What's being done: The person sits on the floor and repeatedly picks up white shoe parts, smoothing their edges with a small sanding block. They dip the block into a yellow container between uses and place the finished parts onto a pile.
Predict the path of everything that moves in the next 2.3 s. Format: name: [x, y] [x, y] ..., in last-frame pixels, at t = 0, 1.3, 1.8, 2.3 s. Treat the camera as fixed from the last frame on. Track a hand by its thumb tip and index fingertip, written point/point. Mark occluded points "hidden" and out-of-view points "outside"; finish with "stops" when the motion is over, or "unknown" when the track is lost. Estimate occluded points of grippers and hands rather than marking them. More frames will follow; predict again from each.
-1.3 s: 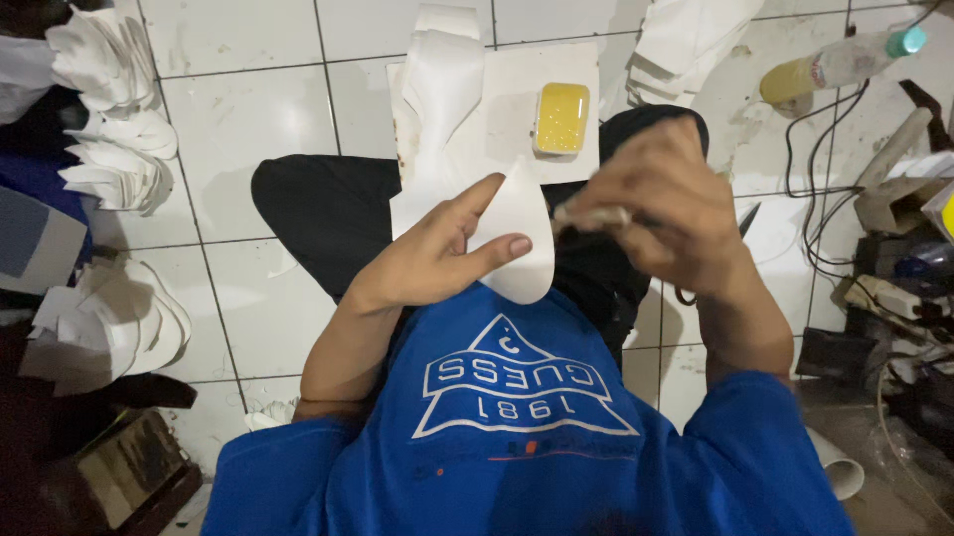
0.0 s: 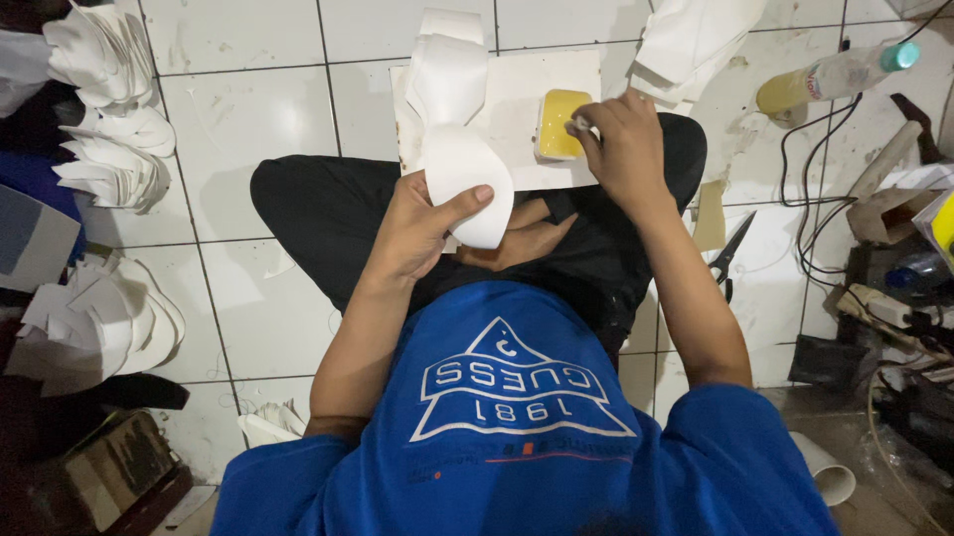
white oval shoe part: [468, 182] [500, 205] [487, 195] [471, 169]
small sanding block: [577, 125] [579, 222] [557, 232] [550, 297]
left hand: [487, 194]/[486, 173] [528, 230]/[513, 197] [516, 188]/[498, 174] [495, 153]/[478, 142]
right hand: [572, 122]/[580, 121] [573, 227]/[562, 221] [556, 230]/[544, 228] [538, 307]/[536, 299]

